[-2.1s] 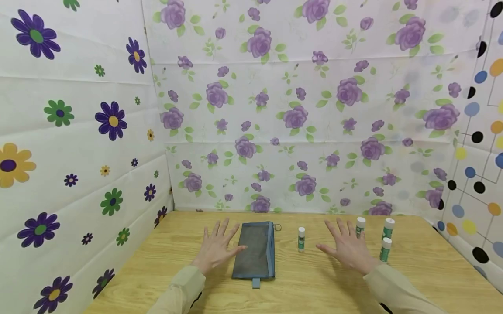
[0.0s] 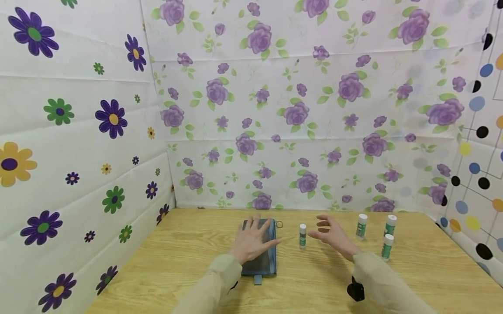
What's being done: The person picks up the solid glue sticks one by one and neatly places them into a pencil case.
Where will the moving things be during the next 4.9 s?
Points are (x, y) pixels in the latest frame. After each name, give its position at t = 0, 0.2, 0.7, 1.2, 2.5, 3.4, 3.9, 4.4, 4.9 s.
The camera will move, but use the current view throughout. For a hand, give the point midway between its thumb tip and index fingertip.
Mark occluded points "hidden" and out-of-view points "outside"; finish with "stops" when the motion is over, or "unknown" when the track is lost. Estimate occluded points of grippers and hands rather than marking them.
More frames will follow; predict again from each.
left hand: (271, 227) (273, 226) (274, 227) (272, 229) (269, 237) (266, 235) (265, 235) (263, 234) (261, 233)
right hand: (309, 222) (307, 223) (303, 224) (299, 227) (296, 228) (296, 226) (295, 225) stops

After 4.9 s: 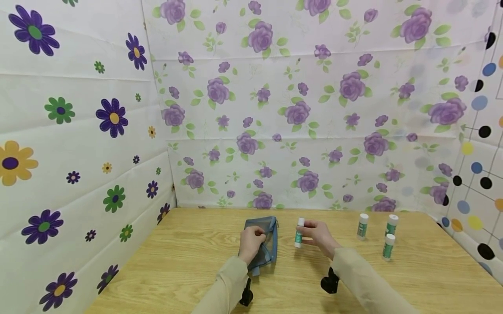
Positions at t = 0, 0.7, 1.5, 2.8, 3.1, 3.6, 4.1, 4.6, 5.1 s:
green and white glue stick: (299, 233) (295, 233) (289, 235) (279, 241) (278, 242) (278, 244) (269, 240) hidden hidden
right hand: (294, 223) (290, 223) (284, 226) (277, 231) (275, 233) (274, 236) (275, 236) (277, 232) (281, 228)

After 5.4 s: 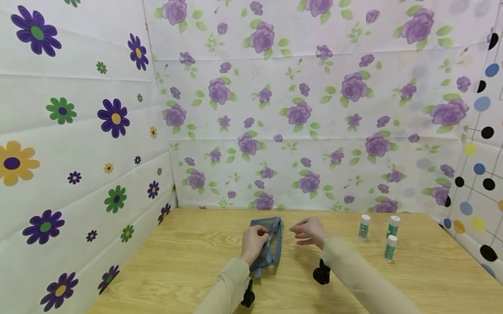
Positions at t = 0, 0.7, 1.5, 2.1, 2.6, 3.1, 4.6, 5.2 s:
right hand: (288, 226) (304, 221) (320, 213) (336, 210) (353, 207) (370, 210) (387, 237) (384, 240)

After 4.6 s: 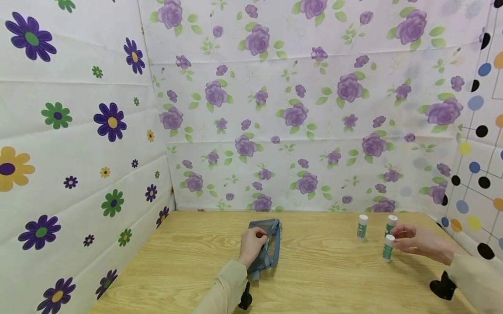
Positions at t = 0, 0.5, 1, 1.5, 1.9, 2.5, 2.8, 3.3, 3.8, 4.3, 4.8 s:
green and white glue stick: (388, 247) (388, 247) (388, 247) (388, 247) (384, 246) (371, 241) (364, 238) (353, 235) (342, 230) (330, 229) (324, 229)
right hand: (385, 237) (382, 240) (378, 242) (377, 242) (375, 240) (362, 234) (356, 230) (345, 227) (334, 223) (324, 222) (317, 222)

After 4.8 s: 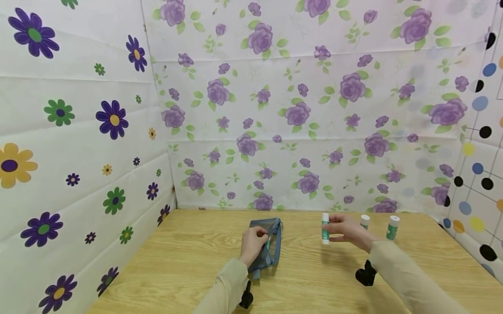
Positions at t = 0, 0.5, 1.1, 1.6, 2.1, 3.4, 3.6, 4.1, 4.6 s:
green and white glue stick: (325, 229) (320, 230) (312, 231) (305, 234) (300, 236) (284, 242) (282, 243) stops
right hand: (319, 221) (313, 223) (306, 225) (300, 226) (295, 228) (280, 234) (277, 236) stops

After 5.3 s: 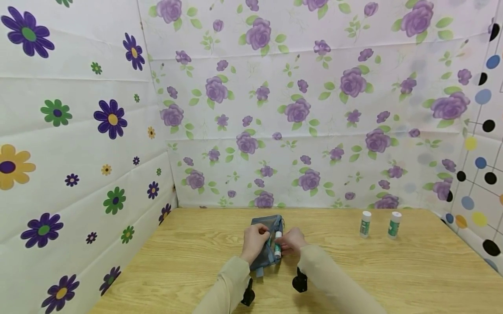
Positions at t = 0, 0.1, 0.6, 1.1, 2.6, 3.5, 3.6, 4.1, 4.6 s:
right hand: (275, 238) (275, 239) (276, 239) (280, 236) (317, 233) (344, 231) (348, 230) (357, 230) (363, 226)

